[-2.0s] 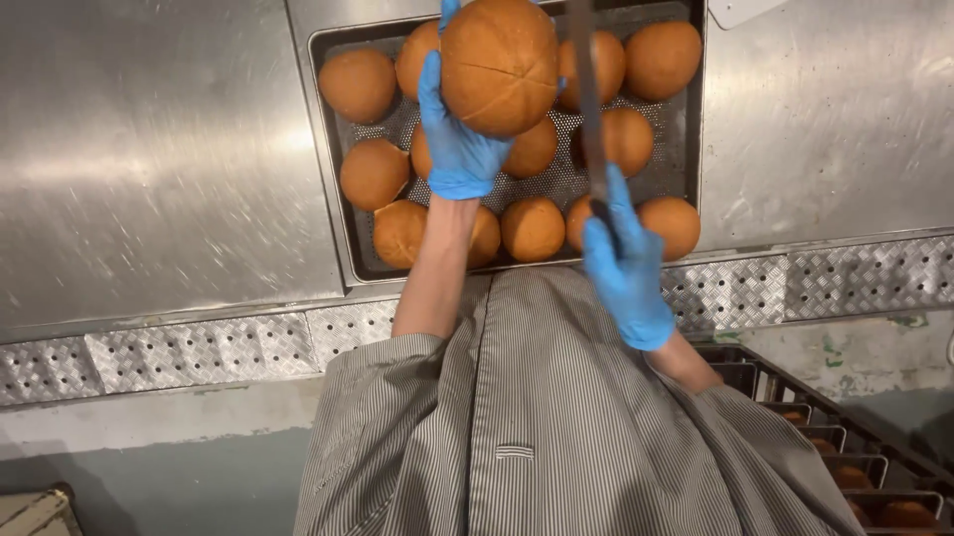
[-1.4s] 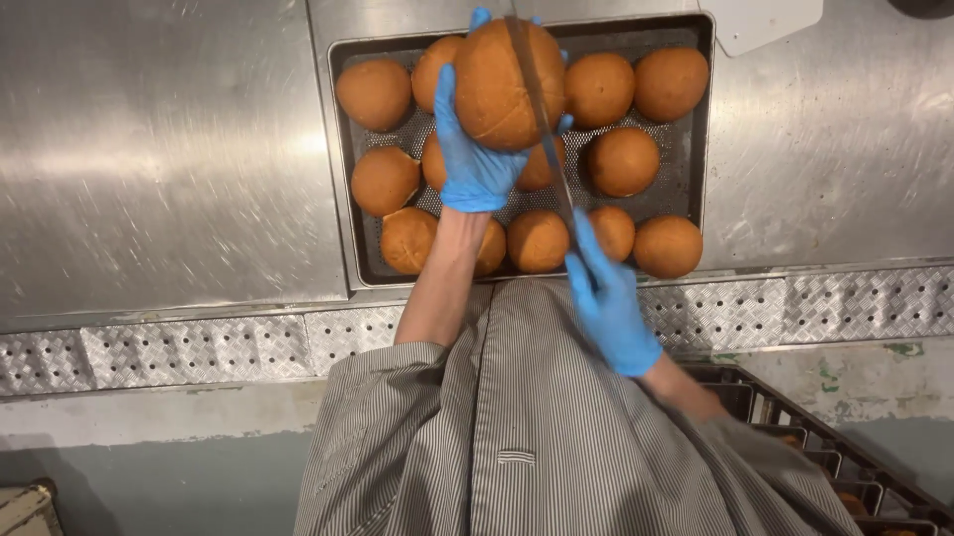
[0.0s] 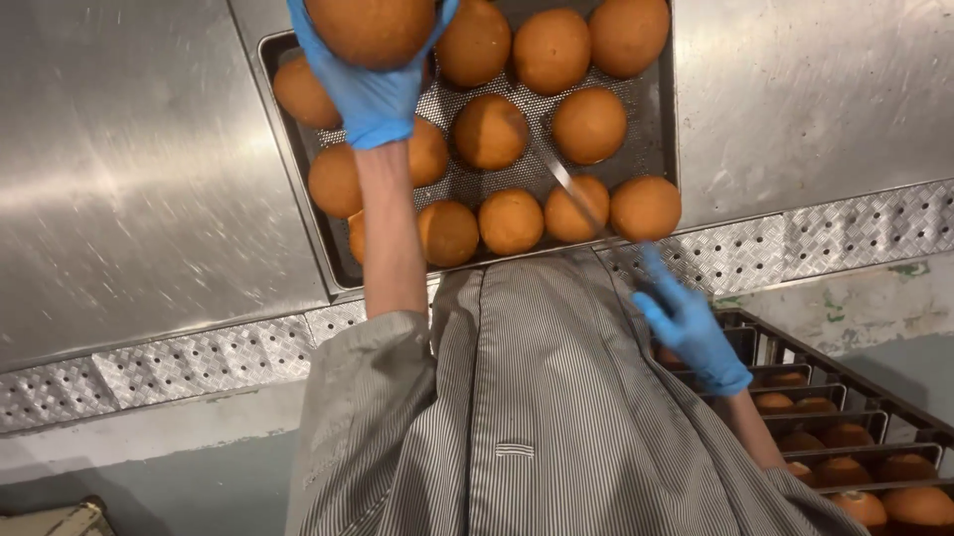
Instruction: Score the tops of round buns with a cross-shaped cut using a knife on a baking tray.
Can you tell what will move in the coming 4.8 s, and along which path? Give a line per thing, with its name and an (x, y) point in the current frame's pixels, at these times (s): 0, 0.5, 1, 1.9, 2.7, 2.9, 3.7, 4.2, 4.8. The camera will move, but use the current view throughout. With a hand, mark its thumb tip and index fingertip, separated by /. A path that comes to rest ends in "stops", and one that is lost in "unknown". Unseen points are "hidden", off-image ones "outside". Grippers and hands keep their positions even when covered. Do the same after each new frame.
long serrated bread knife: (584, 205) (615, 53) (667, 111) (543, 102) (503, 103) (501, 75) (588, 87) (487, 102) (497, 126)
round golden bun: (370, 15) (526, 157) (541, 145) (577, 138) stops
round golden bun: (589, 124) (585, 127) (624, 125) (515, 97) (488, 84) (512, 97) (453, 69) (459, 89) (469, 94)
left hand: (305, 16)/outside (519, 127)/(490, 121) (528, 138)/(513, 111) (447, 81)/(497, 20) (430, 77)/(465, 43) (452, 91)/(497, 54) (381, 68)/(401, 16) (385, 80)/(429, 18) (406, 95)/(450, 54)
right hand: (637, 303)/(645, 244) (569, 131)/(608, 130) (617, 112)/(658, 112) (567, 223)/(581, 167) (549, 233)/(549, 178) (537, 201)/(537, 147) (605, 233)/(615, 179) (524, 211)/(518, 151) (537, 236)/(531, 182)

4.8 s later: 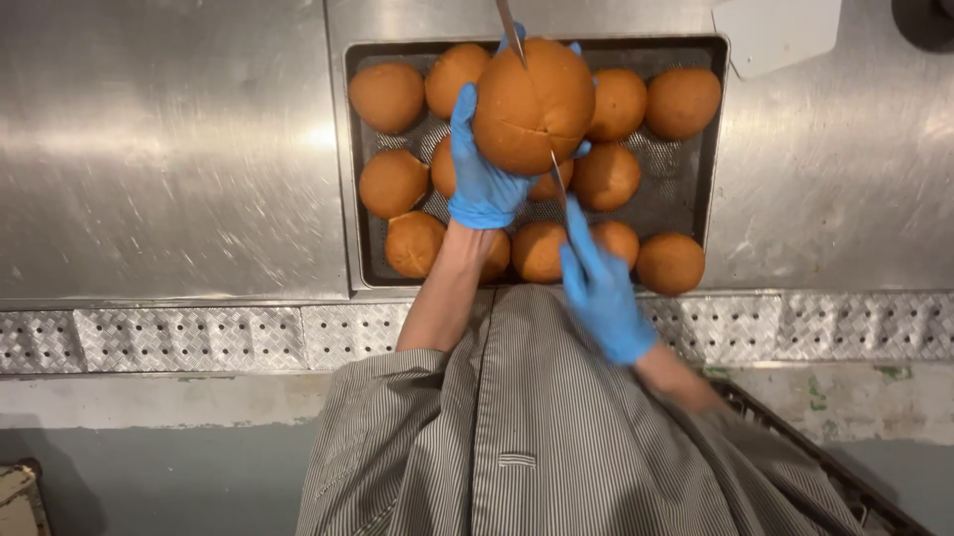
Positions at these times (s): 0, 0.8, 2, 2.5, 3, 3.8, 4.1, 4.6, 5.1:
long serrated bread knife: (549, 141) (553, 186) (571, 107) (563, 133) (573, 127) (896, 252) (872, 236) (785, 172) (832, 181)
round golden bun: (532, 106) (498, 67) (538, 78) (534, 74) (569, 101) (706, 186) stops
round golden bun: (614, 103) (614, 103) (614, 103) (614, 103) (614, 103) (614, 103) (614, 103) (614, 103) (594, 115)
left hand: (471, 96)/(516, 70) (427, 51)/(479, 22) (474, 67)/(530, 22) (469, 67)/(513, 39) (503, 88)/(549, 70) (697, 178)/(679, 155) (690, 168)/(703, 138) (669, 263)/(673, 240) (614, 113)/(585, 72)
right hand: (563, 251)/(570, 198) (589, 282)/(590, 237) (576, 228)/(594, 164) (575, 258)/(586, 202) (572, 225)/(585, 169) (831, 367)/(873, 326) (823, 332)/(864, 289) (692, 239)/(762, 225) (737, 238)/(789, 230)

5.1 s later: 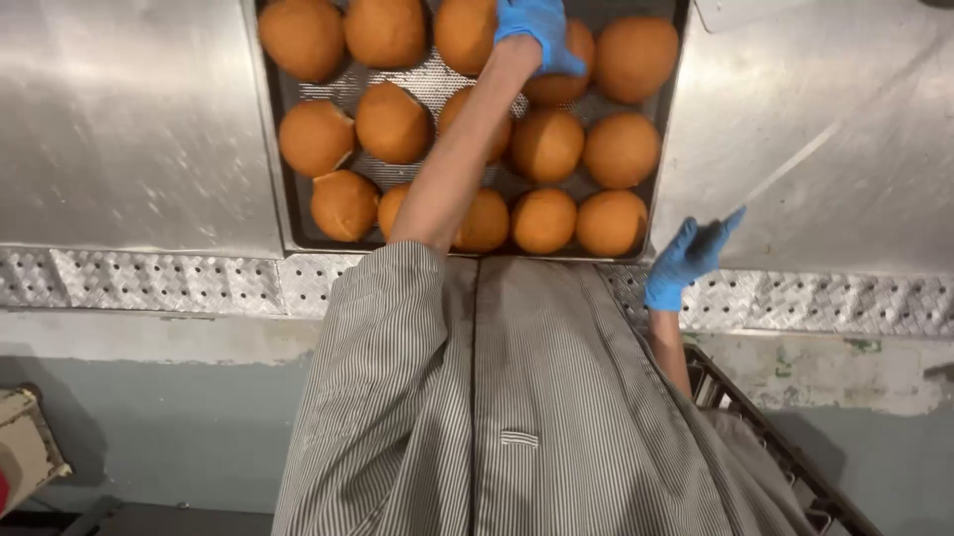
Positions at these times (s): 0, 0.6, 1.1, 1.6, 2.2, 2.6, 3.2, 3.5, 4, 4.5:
long serrated bread knife: (797, 156) (755, 82) (657, 110) (555, 110) (534, 106) (522, 141) (529, 96) (513, 100) (507, 103) (513, 92)
round golden bun: (558, 63) (563, 74) (544, 106) (541, 92) (527, 73) (454, 41) (484, 49) (487, 54) (487, 57) (495, 52)
left hand: (581, 61)/(552, 9) (568, 80)/(570, 55) (471, 79)/(542, 28) (469, 63)/(528, 45) (454, 52)/(506, 31) outside (401, 34)/outside (409, 36)/(466, 5) (409, 43)/outside (404, 33)/outside
right hand: (693, 213)/(747, 207) (673, 183)/(718, 152) (619, 246)/(649, 178) (561, 236)/(574, 177) (545, 239)/(553, 179) (564, 274)/(567, 225) (541, 222)/(558, 163) (529, 226)/(536, 169) (530, 254)/(540, 201) (522, 195)/(521, 138)

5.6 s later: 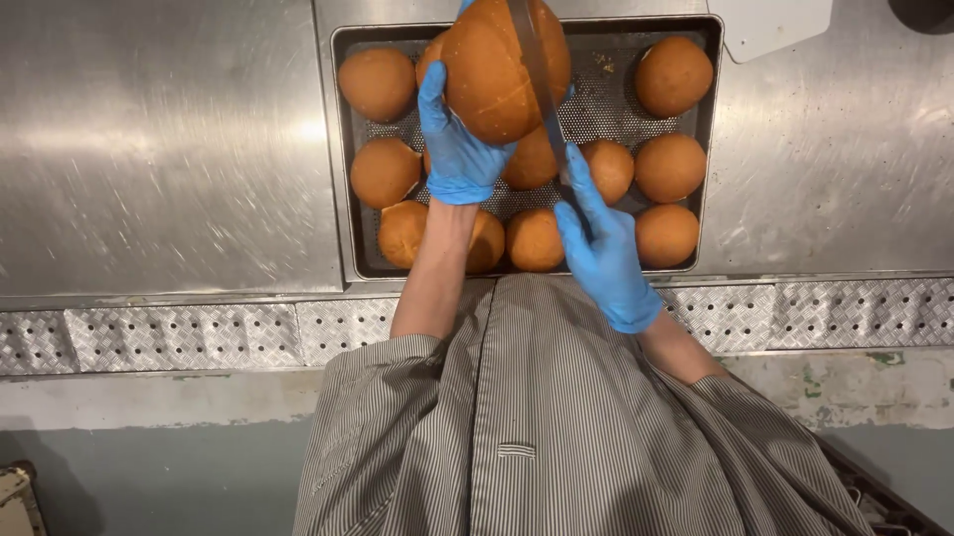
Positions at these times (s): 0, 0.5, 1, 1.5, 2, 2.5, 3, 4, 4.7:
long serrated bread knife: (544, 97) (543, 87) (534, 130) (568, 141) (812, 207) (814, 176) (723, 129) (597, 127) (574, 154)
round golden bun: (505, 69) (519, 78) (504, 65) (556, 37) (624, 83) (613, 105) stops
round golden bun: (674, 76) (674, 76) (674, 76) (674, 76) (674, 76) (665, 124) (630, 79) (581, 103) (547, 76)
left hand: (442, 72)/(480, 37) (455, 82)/(495, 54) (433, 62)/(481, 25) (471, 20)/outside (595, 69)/(567, 41) (678, 121)/(661, 103) (572, 63)/(625, 50) (532, 78)/(569, 78) (487, 70)/(532, 49)
right hand: (559, 214)/(573, 150) (555, 195)/(562, 129) (552, 231)/(559, 175) (594, 257)/(602, 205) (771, 322)/(802, 277) (782, 296)/(811, 249) (692, 256)/(725, 202) (611, 267)/(617, 226) (604, 270)/(608, 227)

